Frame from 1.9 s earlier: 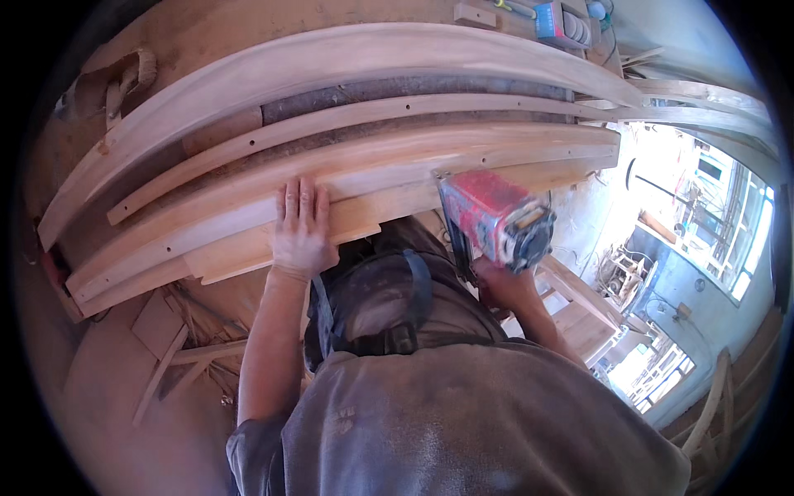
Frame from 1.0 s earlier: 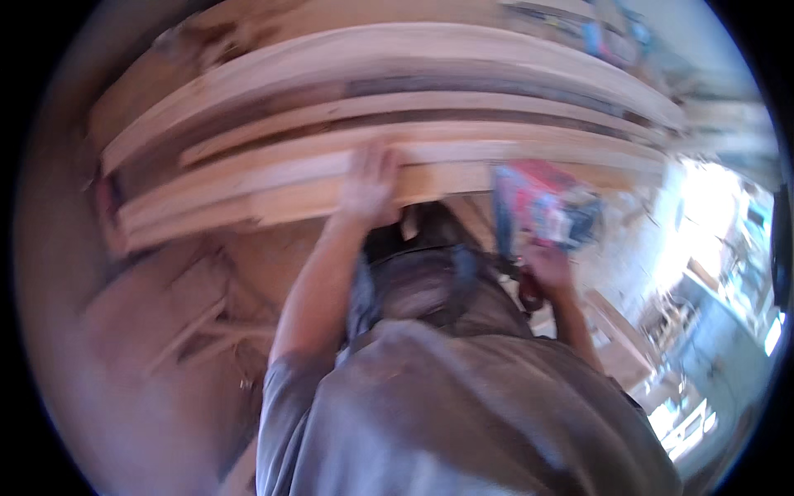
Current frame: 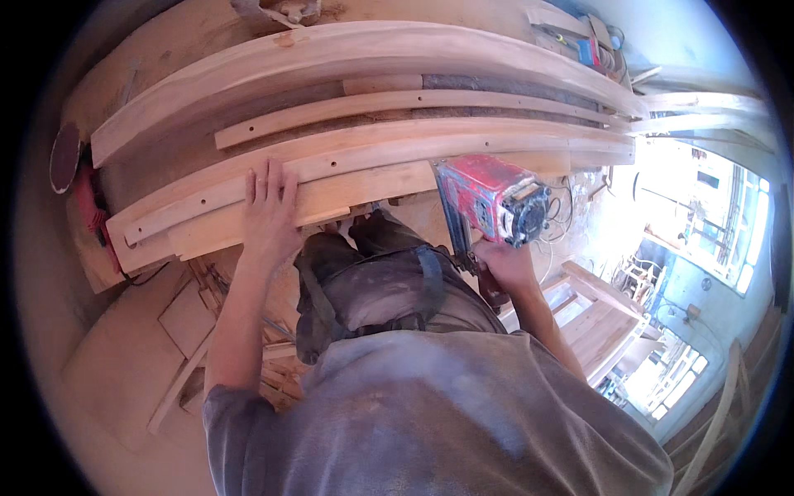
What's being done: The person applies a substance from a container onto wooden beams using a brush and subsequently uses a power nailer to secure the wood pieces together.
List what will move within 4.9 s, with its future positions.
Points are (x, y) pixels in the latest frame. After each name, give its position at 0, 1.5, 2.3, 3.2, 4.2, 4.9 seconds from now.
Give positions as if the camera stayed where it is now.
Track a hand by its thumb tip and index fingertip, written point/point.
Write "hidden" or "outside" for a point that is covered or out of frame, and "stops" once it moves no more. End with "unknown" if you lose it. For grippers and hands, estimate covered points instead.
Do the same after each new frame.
red pneumatic nail gun: (489, 205) (479, 188) (479, 192) (250, 209) (223, 225) (151, 222)
left hand: (292, 221)/(292, 179) (304, 220)/(294, 177) (305, 218)/(302, 206) (185, 257)/(163, 213) (181, 253)/(166, 217) (173, 265)/(141, 233)
right hand: (479, 247)/(479, 239) (475, 221)/(480, 231) (479, 240)/(478, 231) (262, 251)/(255, 224) (226, 271)/(232, 242) (164, 266)/(160, 243)

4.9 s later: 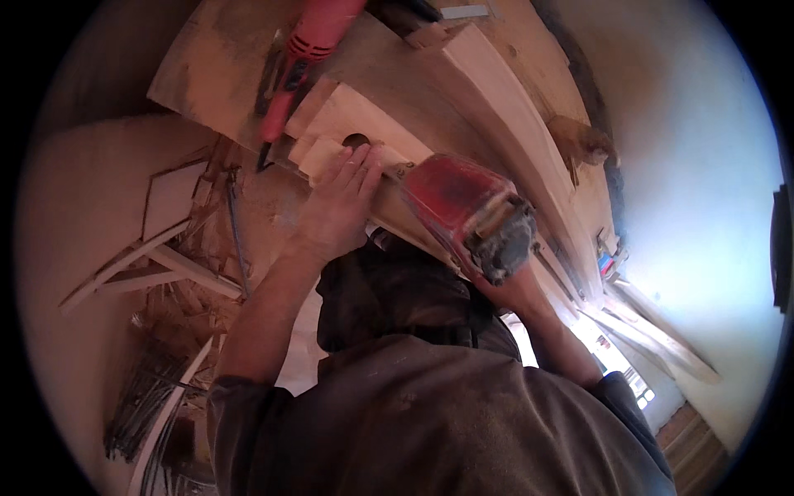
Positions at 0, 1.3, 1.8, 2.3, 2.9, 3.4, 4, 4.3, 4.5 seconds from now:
red pneumatic nail gun: (469, 213) (486, 233) (513, 304) (503, 295) (485, 285) (511, 331) (542, 329) (554, 324) (555, 324)
left hand: (359, 211)/(379, 157) (355, 207)/(377, 153) (415, 245)/(444, 206) (433, 250)/(464, 213) (433, 245)/(465, 215) (435, 242)/(469, 216) (440, 246)/(481, 220) (434, 240)/(481, 219) (432, 240)/(481, 218)
right hand: (460, 264)/(457, 235) (468, 274)/(470, 253) (493, 328)/(498, 314) (487, 319)/(485, 313) (477, 308)/(478, 299) (499, 347)/(499, 338) (528, 337)/(526, 339) (541, 331)/(542, 335) (541, 332)/(543, 333)

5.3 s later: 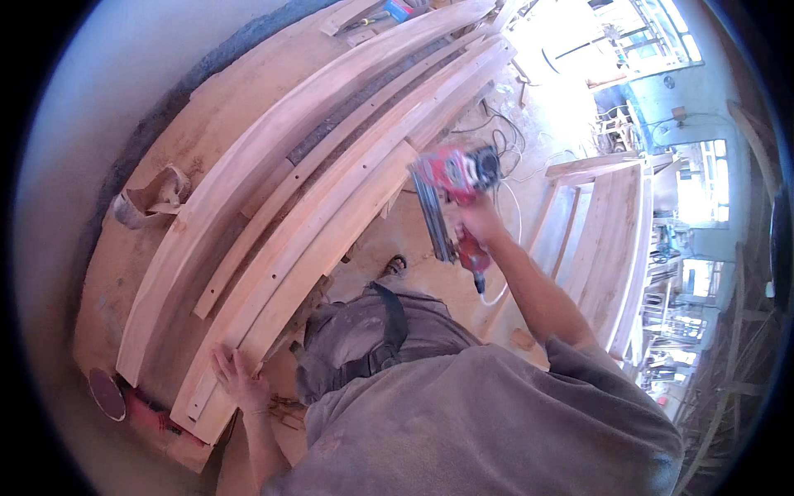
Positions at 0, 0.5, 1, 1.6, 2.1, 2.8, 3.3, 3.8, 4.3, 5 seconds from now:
red pneumatic nail gun: (455, 186) (486, 295) (482, 293) (509, 290) (502, 250) (487, 188) (494, 204) (511, 204) (513, 178) (546, 119)
short flat wooden plank: (320, 257) (338, 285) (387, 258) (348, 205) (338, 241) (416, 116) (370, 24) (289, 93) (315, 63) (315, 63)
left hand: (254, 368)/(235, 351) (310, 405)/(310, 411) (350, 349)/(350, 359) (314, 283)/(311, 285) (330, 288)/(327, 286) (346, 212)/(348, 212) (314, 59)/(311, 58) (286, 84)/(276, 83) (414, 73)/(404, 62) (503, 56)/(501, 44)
right hand: (451, 214)/(451, 205) (490, 319)/(492, 319) (489, 313)/(488, 314) (515, 307)/(515, 309) (488, 225)/(487, 226) (489, 207)/(492, 206) (501, 224)/(504, 220) (511, 220)/(514, 224) (513, 192)/(513, 198) (546, 122)/(544, 122)

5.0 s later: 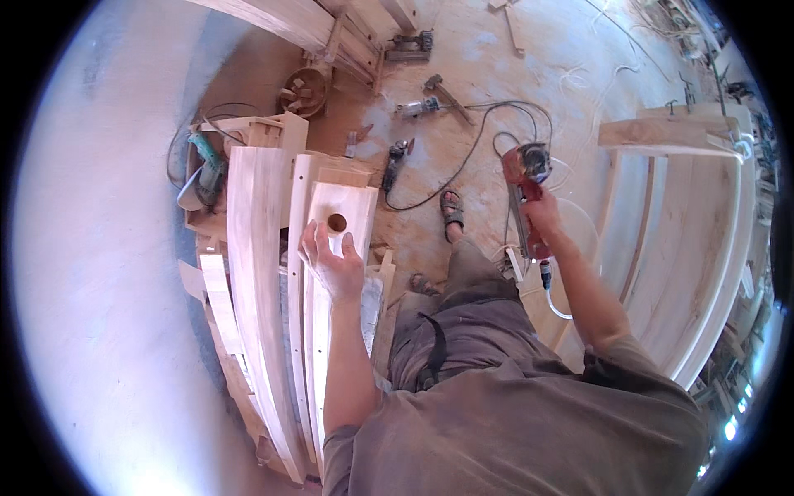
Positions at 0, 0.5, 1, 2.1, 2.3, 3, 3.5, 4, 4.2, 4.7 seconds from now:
red pneumatic nail gun: (527, 186) (541, 183) (514, 180) (407, 130) stops
left hand: (345, 240)/(324, 226) (336, 229)/(329, 222) (323, 238)/(306, 217) (320, 224)/(309, 231) (324, 231)/(314, 230) (338, 251)/(322, 242) (331, 234)/(317, 229) (327, 228)/(315, 225) stops
right hand: (523, 207)/(526, 191) (542, 192)/(543, 192) (522, 198)/(523, 191) (420, 136)/(415, 129) (413, 120)/(413, 113) (378, 107)/(376, 104) (327, 94)/(321, 90) (323, 96)/(316, 86) (321, 107)/(318, 99) (332, 109)/(332, 110)

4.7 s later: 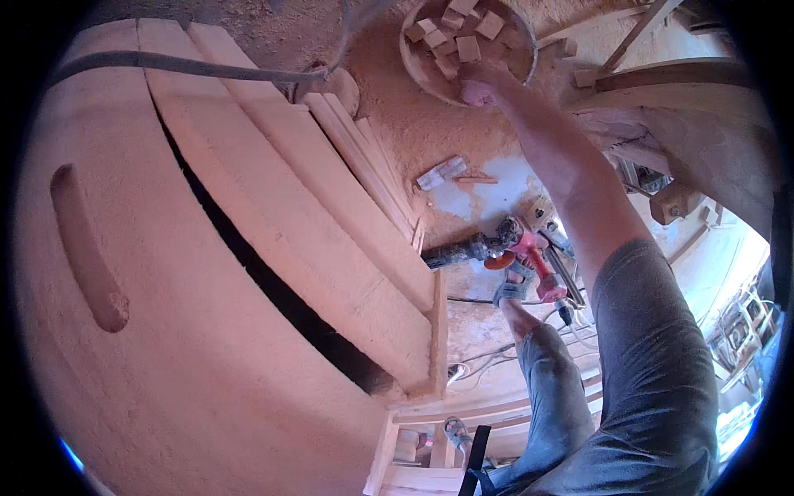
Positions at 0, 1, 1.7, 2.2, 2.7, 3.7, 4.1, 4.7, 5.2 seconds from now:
small wooden block: hidden hidden outside outside outside outside (241, 493) (226, 472) (188, 444)
small wooden block: hidden hidden outside outside outside outside outside (217, 477) (165, 459)
left hand: outside/(326, 478) outside/(325, 485) outside outside outside outside (239, 495)/(231, 485) (228, 476)/(216, 465) (182, 440)/(177, 436)
right hand: (479, 95)/(476, 89) (503, 143)/(498, 119) outside outside outside (227, 495)/(224, 490) outside/(228, 492) (218, 477)/(212, 464) (174, 458)/(162, 449)

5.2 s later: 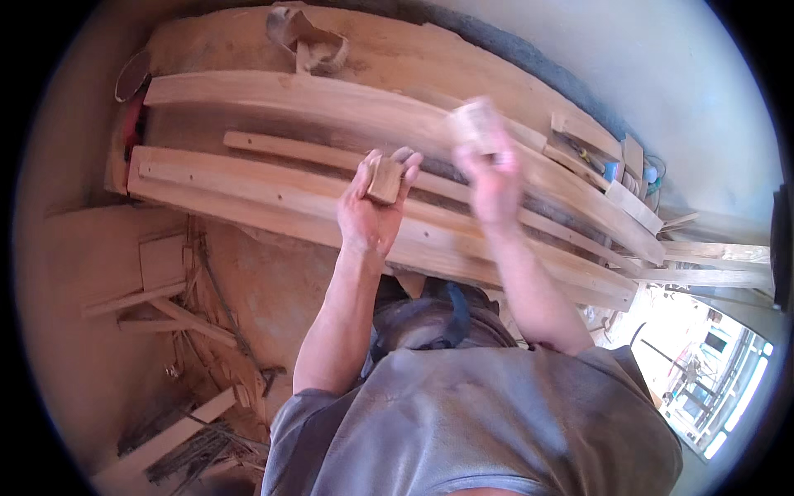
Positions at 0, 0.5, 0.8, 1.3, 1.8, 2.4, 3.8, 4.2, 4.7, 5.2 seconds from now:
small wooden block: (385, 180) (337, 130) (305, 135) (290, 9) (281, 19) (288, 47) (339, 82) (327, 95) (339, 76) (341, 79)
small wooden block: (475, 126) (357, 117) (394, 102) (394, 103) (394, 103) (394, 103) (394, 103) (394, 103) (394, 103) (405, 99)
glue-covered brush: (320, 53) (320, 53) (320, 53) (326, 49) (329, 47) (387, 23) (464, 85) (354, 69) (459, 61) (516, 83)
left hand: (363, 159)/(383, 145) (342, 114)/(357, 103) (308, 126)/(310, 123) (297, 20)/(289, 3) (296, 27)/(291, 11) (272, 59)/(278, 48) (336, 106)/(315, 78) (342, 111)/(304, 86) (355, 122)/(345, 81) (413, 115)/(381, 70)
right hand: (455, 154)/(466, 115) (373, 132)/(378, 92) (401, 122)/(396, 84) (334, 73)/(323, 63) (338, 45)/(339, 46) (432, 23)/(414, 20) (487, 99)/(474, 87) (371, 82)/(365, 72) (471, 76)/(470, 65) (538, 105)/(532, 89)

